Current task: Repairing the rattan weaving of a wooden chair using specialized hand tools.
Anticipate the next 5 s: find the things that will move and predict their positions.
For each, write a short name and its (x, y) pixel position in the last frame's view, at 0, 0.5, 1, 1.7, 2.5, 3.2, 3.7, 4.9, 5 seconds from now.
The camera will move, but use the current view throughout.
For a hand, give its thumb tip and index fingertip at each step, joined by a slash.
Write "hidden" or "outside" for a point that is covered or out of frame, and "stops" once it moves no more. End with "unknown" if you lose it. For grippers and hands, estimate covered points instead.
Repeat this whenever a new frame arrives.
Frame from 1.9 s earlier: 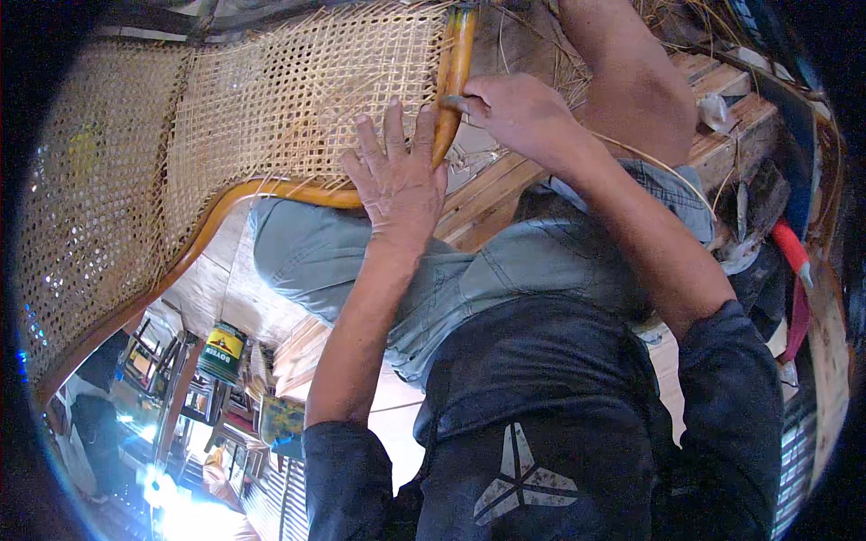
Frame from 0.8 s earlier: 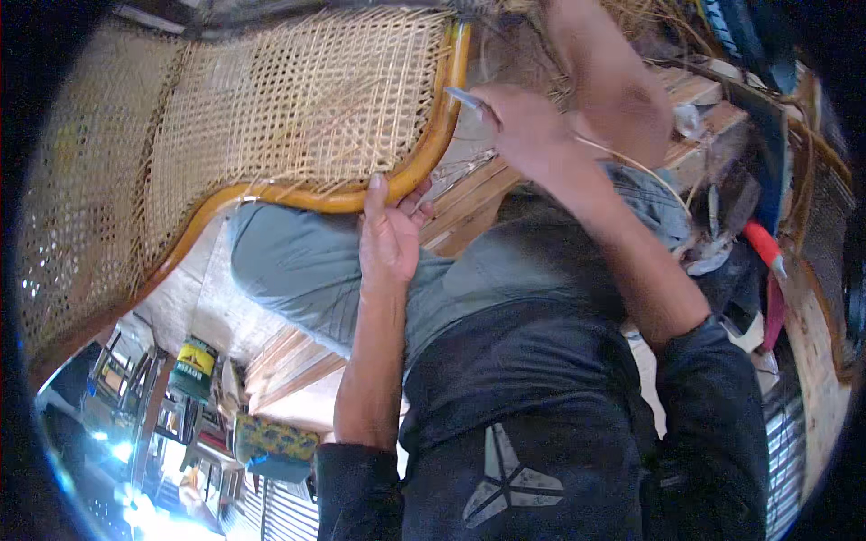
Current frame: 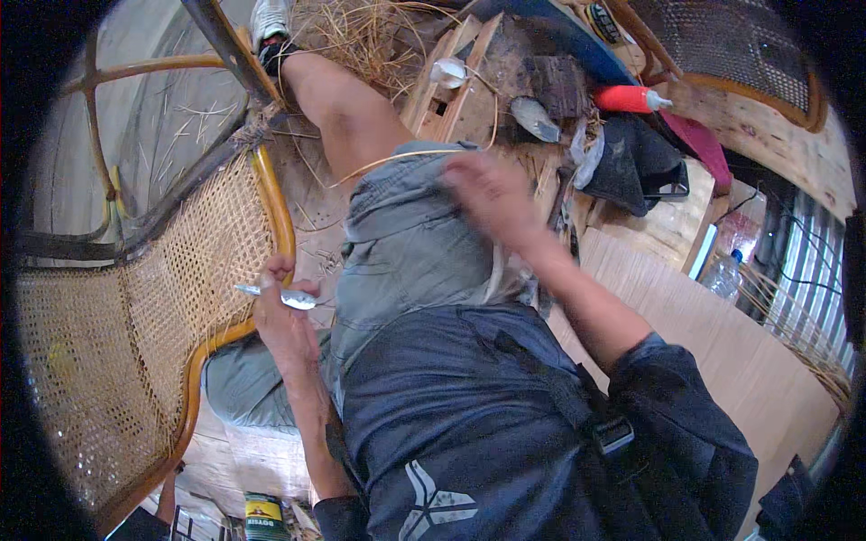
small metal blade tool: (281, 295) (272, 312) (290, 301) (269, 317) (269, 317) (272, 318) (236, 368) (246, 329) (249, 331)
wooden chair with woven rattan: (162, 291) (160, 319) stops
left hand: (266, 277)/(279, 256) (284, 304)/(291, 299) (296, 296)/(309, 298) (268, 308)/(290, 310) (272, 307)/(289, 301) (274, 309)/(296, 305) (238, 370)/(248, 363) (251, 338)/(249, 330) (253, 339)/(249, 332)
right hand: (450, 178)/(446, 169) (515, 161)/(531, 166) (469, 143)/(461, 135) (279, 193)/(285, 186) (280, 197)/(285, 188) (281, 202)/(284, 196) (233, 302)/(232, 301) (253, 254)/(256, 247) (255, 255)/(257, 247)

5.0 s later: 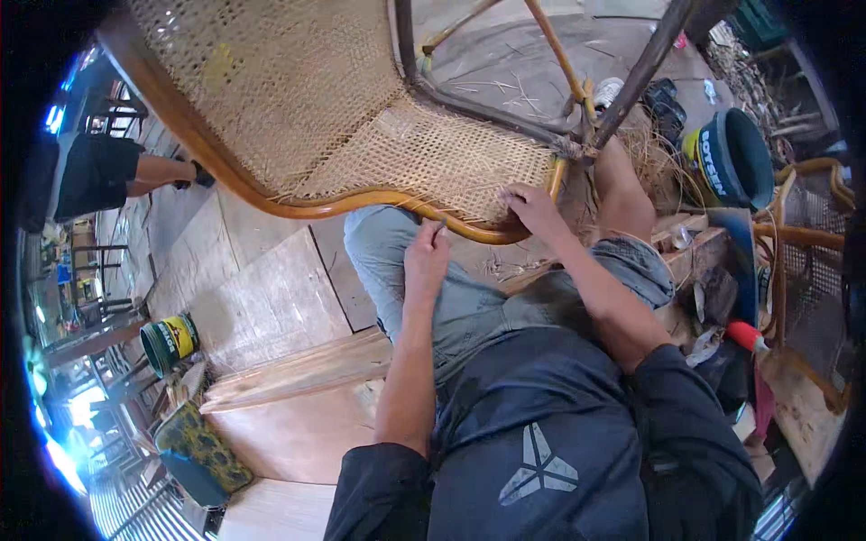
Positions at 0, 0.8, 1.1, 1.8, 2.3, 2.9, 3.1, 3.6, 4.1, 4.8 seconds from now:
small metal blade tool: (441, 226) (455, 228) (455, 224) (458, 212) (460, 203) (482, 208) hidden hidden hidden hidden
left hand: (439, 232)/(437, 227) (454, 234)/(451, 229) (454, 230)/(447, 228) (454, 237)/(449, 233) (451, 203)/(448, 204) (470, 198)/(465, 200) (480, 197)/(474, 195) (474, 205)/(468, 204) (473, 205)/(472, 203) (417, 204)/(406, 205)
right hand: (503, 199)/(503, 197) (509, 199)/(510, 198) (510, 195)/(512, 197) (505, 196)/(508, 195) (507, 206)/(510, 205) (509, 210)/(512, 212) (509, 208)/(510, 210) (502, 207)/(502, 207) (502, 210)/(505, 210) (500, 202)/(499, 190)

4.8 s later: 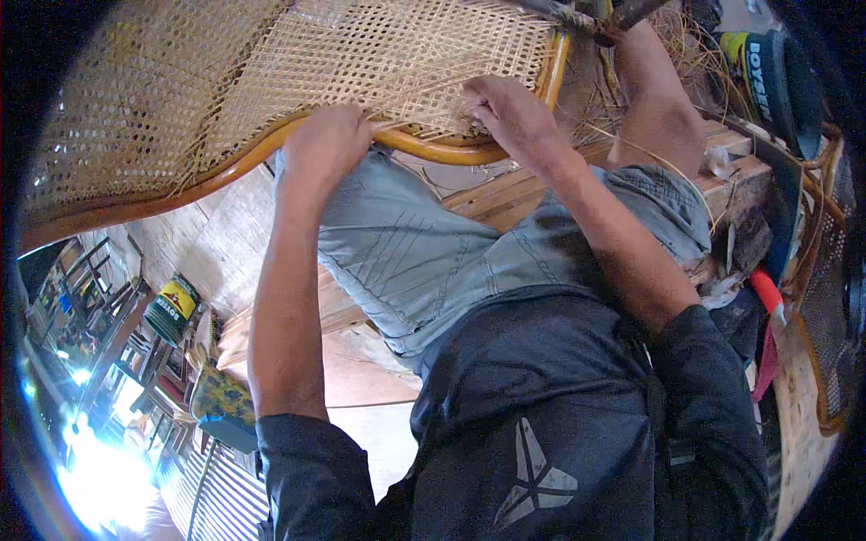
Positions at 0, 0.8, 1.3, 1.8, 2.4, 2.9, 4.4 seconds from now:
thin rattan strand: hidden hidden (455, 109) (450, 113) (439, 116) (380, 128) hidden
left hand: (356, 126)/(344, 128) (411, 103)/(401, 109) (418, 111)/(416, 114) (418, 103)/(406, 103) (428, 107)/(414, 106) (337, 129)/(318, 135) (411, 120)/(391, 118)
right hand: (476, 102)/(473, 85) (457, 106)/(462, 103) (470, 111)/(476, 113) (468, 106)/(474, 103) (459, 118)/(457, 113) (447, 101)/(448, 94) (447, 120)/(446, 109)

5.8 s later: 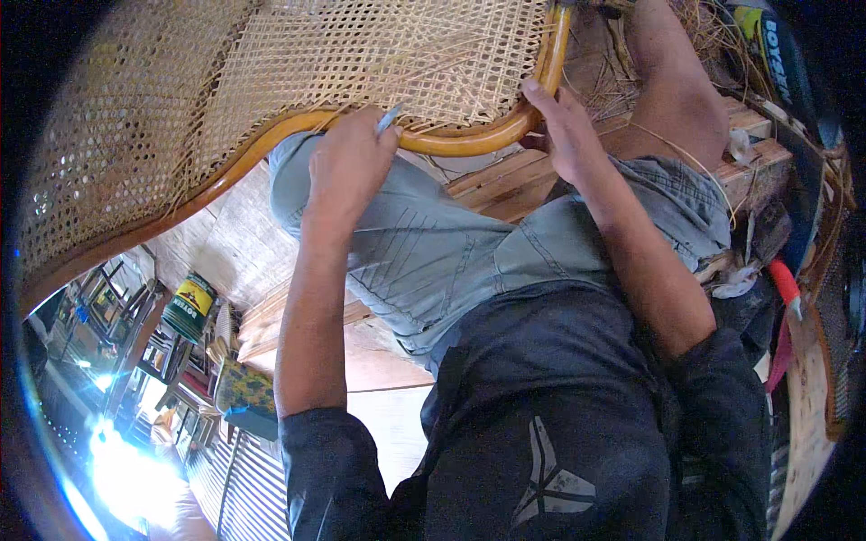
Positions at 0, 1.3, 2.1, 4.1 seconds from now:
small metal blade tool: (388, 119) (399, 162) hidden hidden
wooden chair with woven rattan: (257, 61) (270, 45) stops
left hand: (389, 129)/(374, 127) (412, 123)/(423, 128) (491, 100)/(494, 80) (403, 163)/(394, 153)
right hand: (528, 85)/(524, 89) (522, 136)/(515, 135) (519, 98)/(526, 110) (659, 103)/(654, 88)

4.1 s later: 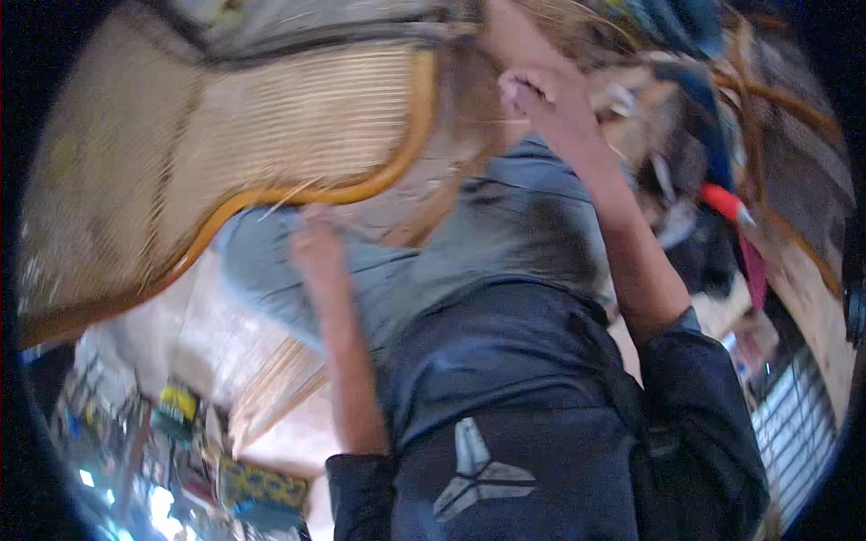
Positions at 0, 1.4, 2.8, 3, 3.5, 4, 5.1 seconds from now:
small metal blade tool: hidden (319, 223) (321, 207) (324, 206) (323, 209) (319, 214) (330, 224)
black-handled cutting pliers: hidden hidden (630, 217) (584, 230) (412, 205) (388, 209) (413, 220)
left hand: (321, 223)/(314, 217) (325, 215)/(313, 204) (331, 196)/(329, 204) (332, 197)/(330, 206) (336, 199)/(336, 211) (328, 201)/(333, 207) (333, 207)/(326, 200)
right hand: (506, 95)/(502, 86) (634, 271)/(633, 278) (633, 233)/(610, 213) (592, 249)/(557, 220) (400, 211)/(447, 232) (366, 226)/(402, 220) (378, 207)/(409, 234)

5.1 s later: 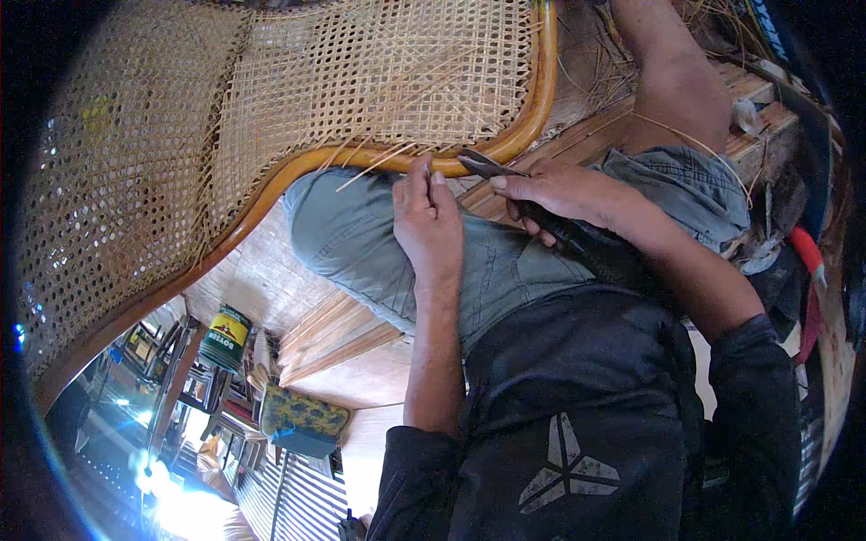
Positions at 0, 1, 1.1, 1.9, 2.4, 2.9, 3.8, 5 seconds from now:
small metal blade tool: (430, 192) hidden hidden hidden (333, 294) (329, 287) (325, 285) (454, 245)
black-handled cutting pliers: (530, 206) (524, 203) (525, 203) (531, 171) (400, 277) (412, 291) (409, 299) (524, 183)
left hand: (435, 173)/(425, 161) (464, 186)/(442, 152) (467, 186)/(443, 148) (446, 160)/(438, 146) (339, 292)/(369, 277) (330, 288)/(361, 280) (321, 292)/(356, 284) (444, 246)/(433, 232)
right hand: (493, 184)/(522, 218) (490, 164)/(504, 207) (491, 161)/(505, 206) (497, 153)/(517, 179) (470, 140)/(476, 132) (473, 135)/(474, 128) (462, 130)/(475, 113) (507, 166)/(537, 215)

